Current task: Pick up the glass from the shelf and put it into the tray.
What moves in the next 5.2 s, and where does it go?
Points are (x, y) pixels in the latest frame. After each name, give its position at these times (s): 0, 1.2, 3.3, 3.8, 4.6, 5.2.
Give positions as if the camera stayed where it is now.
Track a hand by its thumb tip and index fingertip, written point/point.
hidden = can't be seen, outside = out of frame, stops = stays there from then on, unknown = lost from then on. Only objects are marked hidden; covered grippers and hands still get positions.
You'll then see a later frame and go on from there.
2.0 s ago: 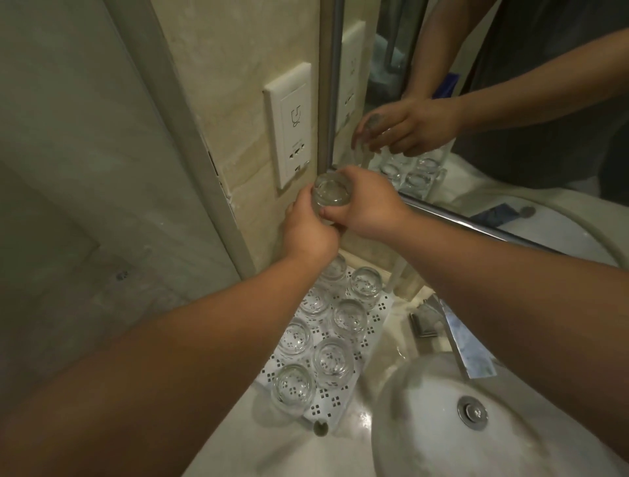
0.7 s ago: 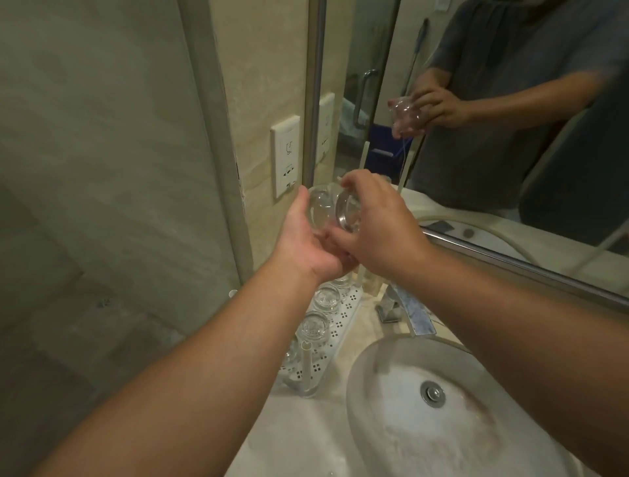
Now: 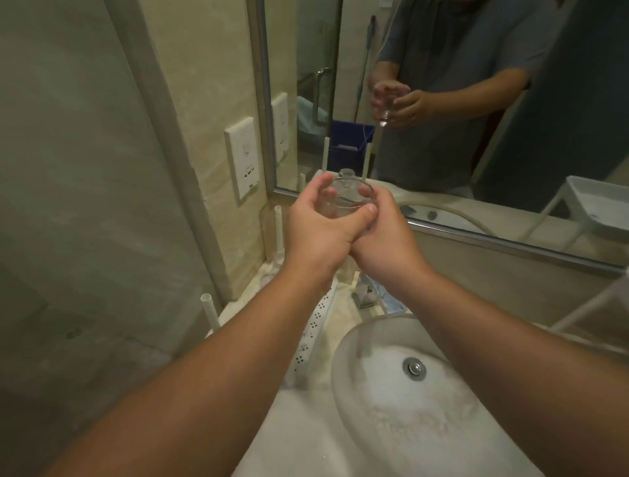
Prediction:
clear drinking glass: (347, 197) (608, 426) hidden outside outside outside
left hand: (373, 205)/(331, 170) outside unknown
right hand: (327, 237)/(351, 189) outside unknown

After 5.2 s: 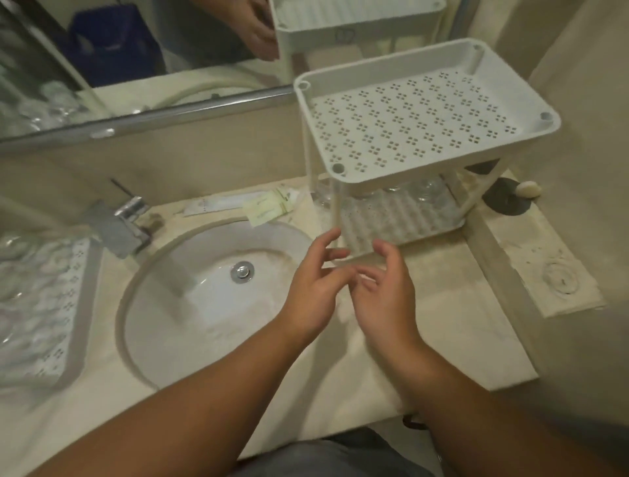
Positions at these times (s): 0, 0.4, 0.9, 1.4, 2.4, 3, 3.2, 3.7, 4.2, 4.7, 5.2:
left hand: (353, 273)/(347, 232) (174, 323)/(179, 277) outside outside outside outside outside outside outside outside outside
right hand: (352, 274)/(371, 241) (217, 299)/(215, 258) outside outside outside outside outside outside outside outside outside

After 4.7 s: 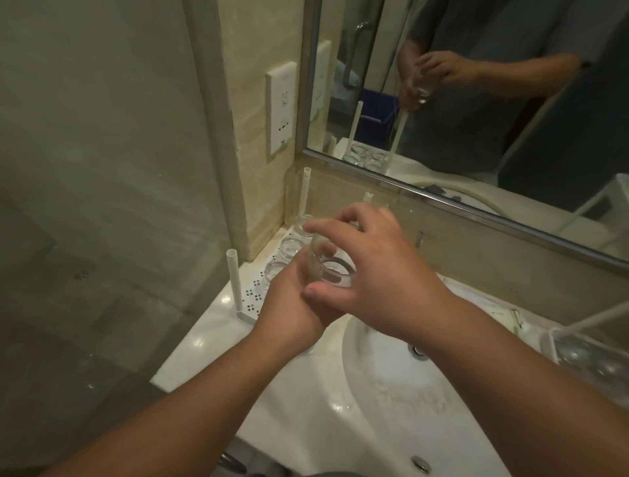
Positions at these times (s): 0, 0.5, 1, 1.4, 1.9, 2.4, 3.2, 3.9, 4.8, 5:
clear drinking glass: (332, 260) (473, 295) (628, 407) outside outside (616, 401) (593, 399) (585, 380) stops
left hand: (332, 260)/(340, 243) (464, 299)/(477, 287) outside/(627, 396) outside outside outside outside/(610, 430) outside/(608, 410) (621, 471)/(609, 440) (582, 447)/(576, 422)
right hand: (305, 289)/(302, 222) (448, 333)/(496, 257) (615, 425)/outside outside outside (617, 417)/outside (602, 418)/(623, 393) (607, 405)/(622, 386) outside (611, 442)/(617, 415)

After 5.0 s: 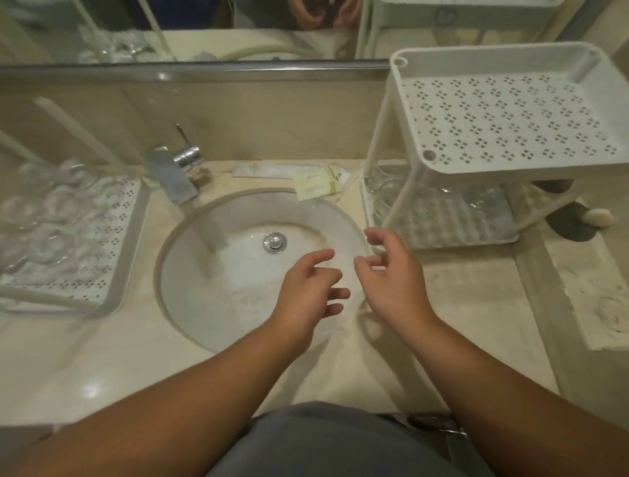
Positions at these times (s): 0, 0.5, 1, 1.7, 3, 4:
clear drinking glass: (53, 250) (53, 250) (53, 250) (44, 249) outside outside
left hand: (336, 275)/(337, 253) (69, 228)/(90, 199) outside (1, 271)/(23, 271) outside outside
right hand: (358, 258)/(362, 230) (150, 226)/(138, 185) outside (35, 264)/(22, 230) outside outside

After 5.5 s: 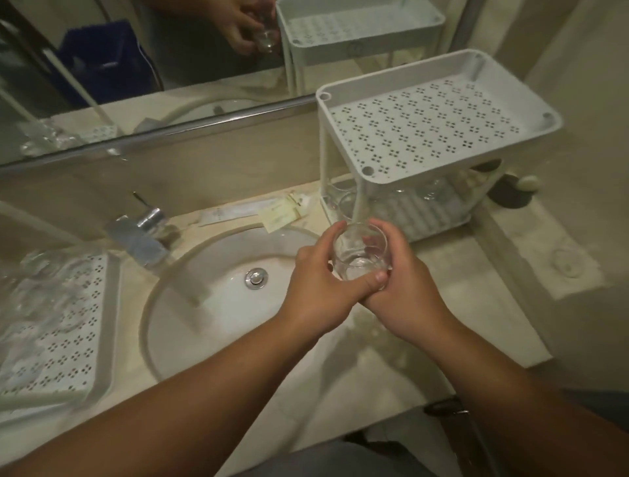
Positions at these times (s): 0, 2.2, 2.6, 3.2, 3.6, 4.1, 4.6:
clear drinking glass: (361, 253) hidden hidden (388, 209) hidden hidden hidden
left hand: (385, 274)/(347, 216) (401, 213)/(401, 214) (401, 215)/(383, 215) (356, 272)/(360, 260) (239, 286)/(239, 266) outside outside

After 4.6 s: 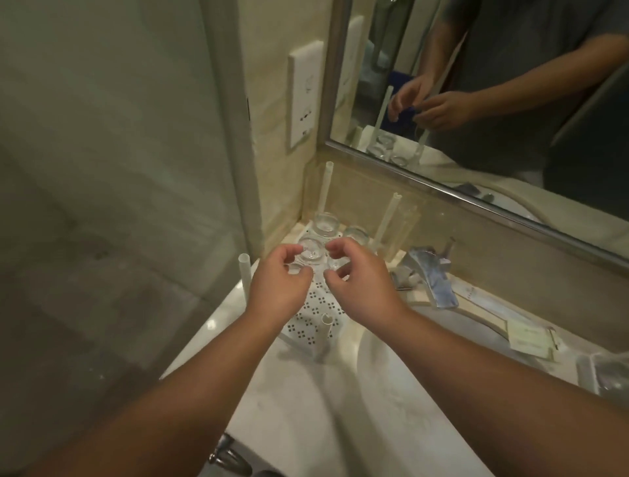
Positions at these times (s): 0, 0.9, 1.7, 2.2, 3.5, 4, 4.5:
clear drinking glass: (294, 269) (300, 277) (341, 245) (353, 257) outside outside outside
left hand: (306, 266)/(303, 246) (318, 285)/(301, 254) (358, 259)/(341, 215) (364, 293)/(352, 211) (596, 449)/(624, 387) outside outside
right hand: (326, 270)/(323, 247) (340, 280)/(339, 266) (369, 231)/(345, 232) (352, 247)/(367, 201) outside outside outside

